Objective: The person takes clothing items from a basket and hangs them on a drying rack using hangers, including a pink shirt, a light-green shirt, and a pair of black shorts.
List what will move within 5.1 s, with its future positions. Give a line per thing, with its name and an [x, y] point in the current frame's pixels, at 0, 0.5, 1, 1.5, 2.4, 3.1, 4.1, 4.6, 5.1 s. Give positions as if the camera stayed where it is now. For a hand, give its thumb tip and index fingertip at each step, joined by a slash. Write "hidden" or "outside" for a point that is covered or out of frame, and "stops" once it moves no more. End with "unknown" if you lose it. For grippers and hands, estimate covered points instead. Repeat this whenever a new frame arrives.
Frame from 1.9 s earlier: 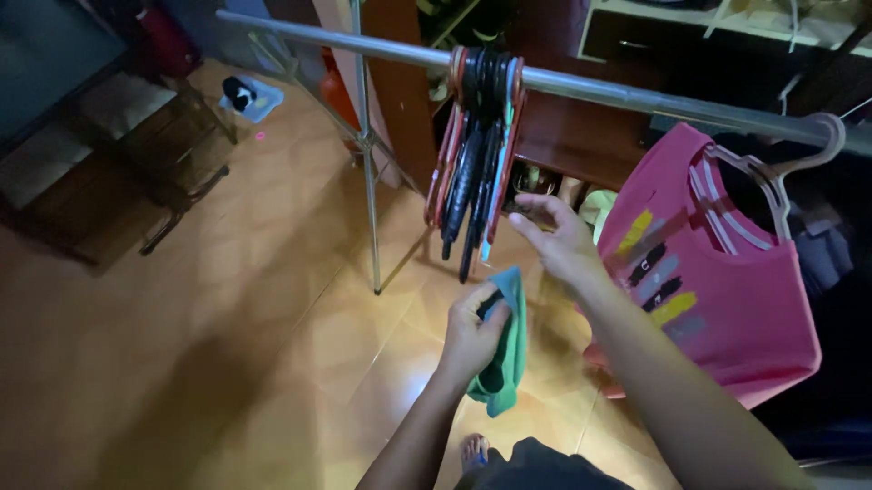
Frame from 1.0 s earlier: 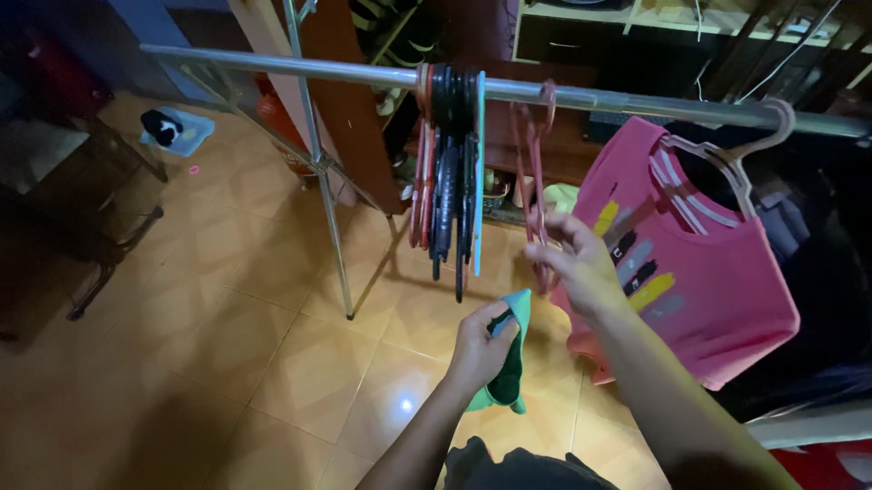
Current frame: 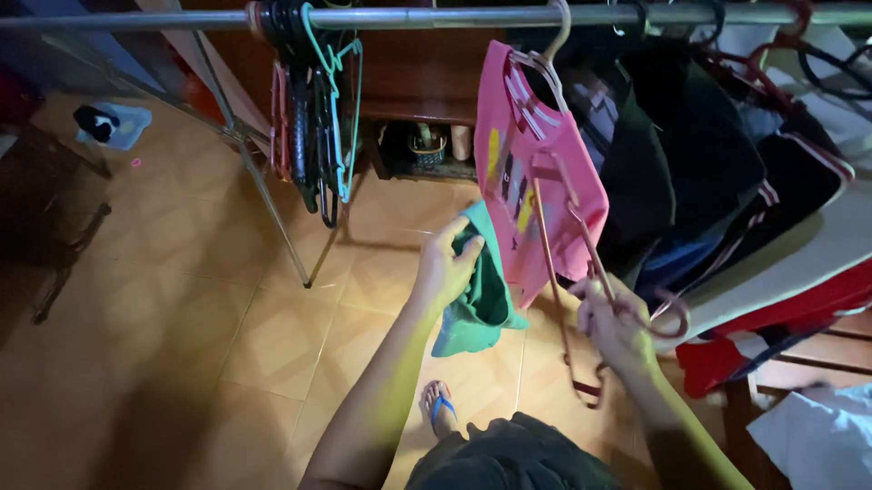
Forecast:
teal T-shirt with white lettering: [477, 293] [501, 310] [515, 310] [529, 308] [559, 338] [581, 336] [562, 346] [534, 309] [540, 314]
reddish plastic hanger: [579, 272] [643, 219] [562, 242] [552, 274] [586, 286] [600, 284] [561, 274] [501, 228] [539, 251]
left hand: [478, 246]/[470, 227] [510, 249]/[518, 215] [447, 220]/[468, 191] [445, 241]/[458, 230] [454, 237]/[466, 224] [466, 240]/[461, 234] [506, 262]/[506, 251] [446, 216]/[444, 204] [496, 236]/[494, 222]
right hand: [590, 284]/[575, 290] [628, 258]/[590, 249] [575, 271]/[565, 266] [577, 296]/[568, 292] [585, 295]/[585, 286] [609, 294]/[614, 277] [585, 310]/[593, 273] [640, 353]/[642, 302] [550, 283]/[562, 261]

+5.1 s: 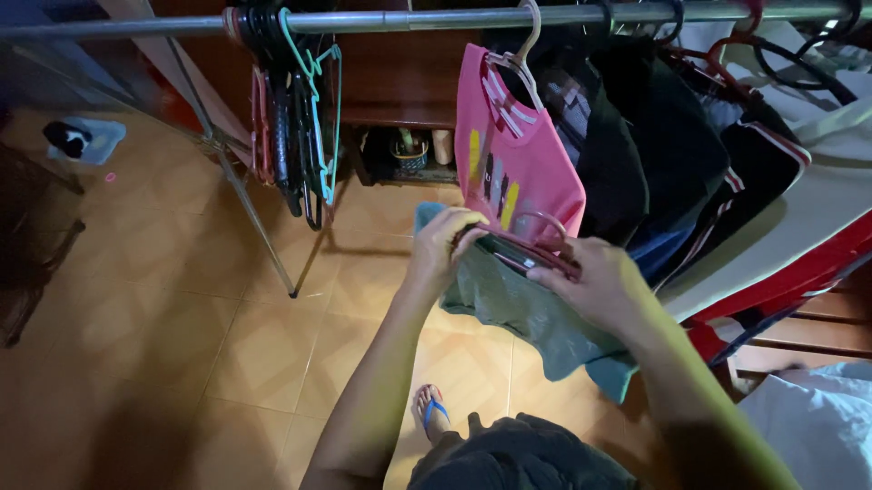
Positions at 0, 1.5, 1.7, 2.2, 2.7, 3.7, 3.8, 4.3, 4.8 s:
teal T-shirt with white lettering: [529, 306] [495, 249] [486, 217] [485, 195] [489, 171] [487, 180] [495, 184] [517, 189] [486, 191]
reddish plastic hanger: [525, 245] [480, 140] [474, 110] [484, 89] [453, 99] stops
left hand: [482, 231]/[479, 217] [437, 197]/[419, 147] [440, 202]/[425, 156] [437, 215]/[434, 171] [460, 241]/[470, 219] [521, 289]/[523, 273] [529, 289]/[531, 272] [591, 257]/[593, 229] [437, 290]/[419, 283]
right hand: [537, 275]/[549, 252] [512, 171]/[517, 165] [503, 138]/[508, 130] [504, 118]/[514, 105] [534, 208]/[552, 168] [542, 300]/[546, 288] [546, 305]/[551, 294] [498, 290]/[504, 281] [494, 284]/[474, 285]

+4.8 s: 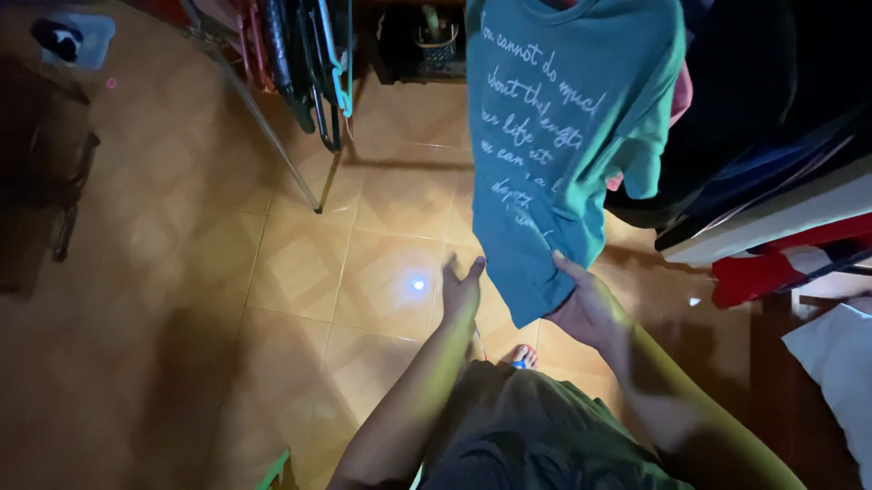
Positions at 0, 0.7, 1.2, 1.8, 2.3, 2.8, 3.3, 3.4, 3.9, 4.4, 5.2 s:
teal T-shirt with white lettering: [552, 136] [542, 143] [572, 143] [609, 124] [601, 96] [607, 72] [604, 78] [606, 76] [609, 62] [584, 97] [584, 97]
reddish plastic hanger: [578, 1] [578, 1] [578, 1] [578, 1] [578, 1] outside outside outside outside outside outside
pink T-shirt on a pale hanger: [679, 95] [679, 95] [679, 95] [679, 95] [679, 95] [728, 114] [740, 116] [742, 114] [745, 106] [722, 122] [722, 122]
left hand: [480, 254]/[456, 244] [441, 212]/[444, 198] [395, 230]/[420, 221] [463, 229]/[468, 225] [594, 128]/[578, 114] [707, 71]/outside [690, 81]/outside [691, 78]/outside [698, 68]/outside [576, 195]/[552, 157] [404, 281]/[410, 269]
right hand: [559, 255]/[530, 253] [585, 315]/[587, 297] [605, 330]/[609, 317] [549, 308]/[555, 296] [717, 191]/[730, 181] [709, 98]/[759, 47] [730, 97]/[747, 68] [727, 97]/[745, 68] [728, 115]/[754, 82] [682, 220]/[703, 193] [576, 275]/[581, 243]

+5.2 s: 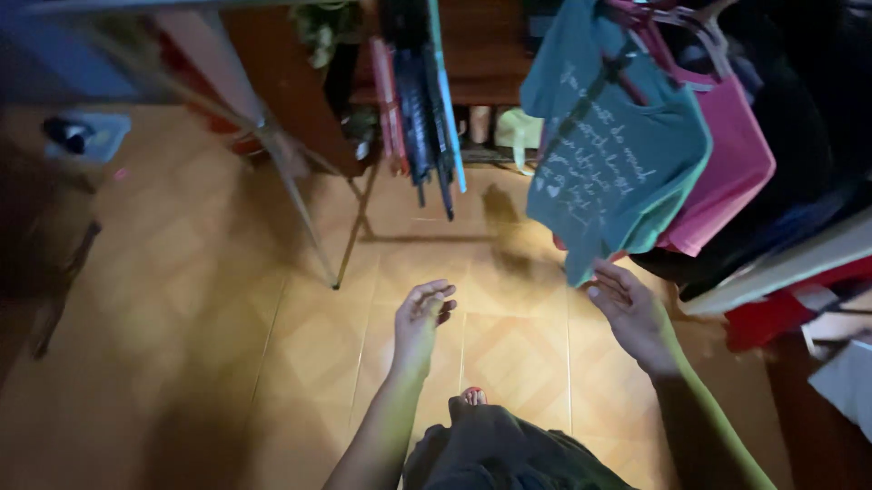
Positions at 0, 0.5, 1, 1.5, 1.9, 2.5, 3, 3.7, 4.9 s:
left hand: [438, 298]/[444, 288] [385, 349]/[389, 335] [378, 454]/[378, 438] outside outside outside outside outside outside
right hand: [592, 293]/[595, 266] [541, 292]/[530, 269] [491, 364]/[472, 346] outside/[374, 489] outside outside outside outside outside

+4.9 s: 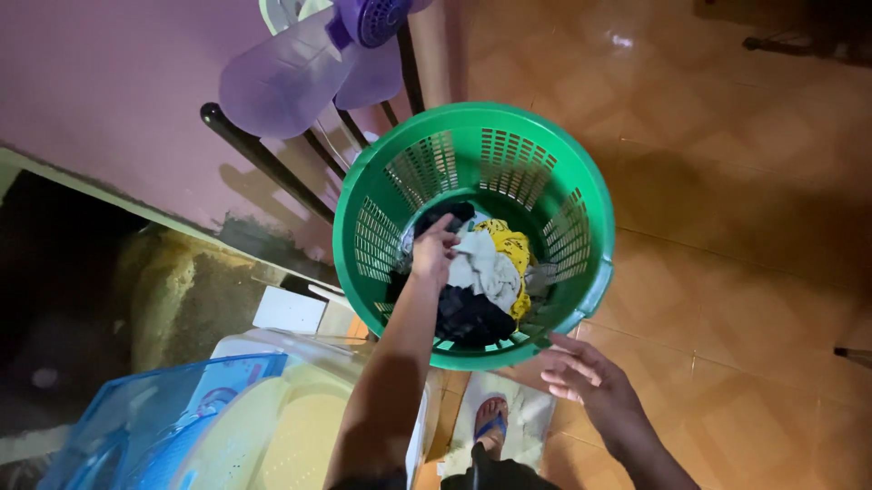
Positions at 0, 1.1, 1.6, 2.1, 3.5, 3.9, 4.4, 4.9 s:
black shorts: [443, 220] [691, 392] [792, 398] outside outside outside outside outside
left hand: [449, 237]/[450, 217] [651, 368]/[662, 239] [587, 381]/[580, 307] [653, 334]/[684, 332] outside outside outside unknown
right hand: [564, 371]/[554, 341] [680, 334]/[623, 317] outside outside unknown

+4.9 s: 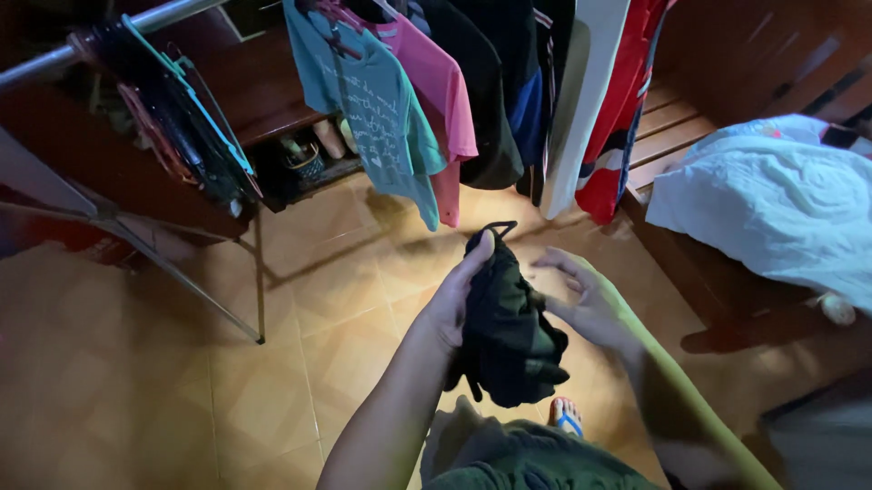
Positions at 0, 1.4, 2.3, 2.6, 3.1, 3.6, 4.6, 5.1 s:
black shorts: [507, 324] [518, 278] [525, 272] [532, 264] [500, 297] [488, 272] [530, 278] [532, 290]
left hand: [487, 233]/[510, 267] [451, 244]/[470, 258] [453, 296]/[436, 253] [545, 309]/[522, 295] [488, 237]/[504, 241] [421, 202]/[456, 214] [473, 266]/[476, 269] [465, 248]/[471, 246]
right hand: [536, 299]/[540, 256] [579, 205]/[541, 214] [568, 209]/[536, 209] [547, 211]/[518, 213] [527, 282]/[517, 245] [520, 323]/[520, 302] [565, 230]/[537, 222] [567, 253]/[547, 238]

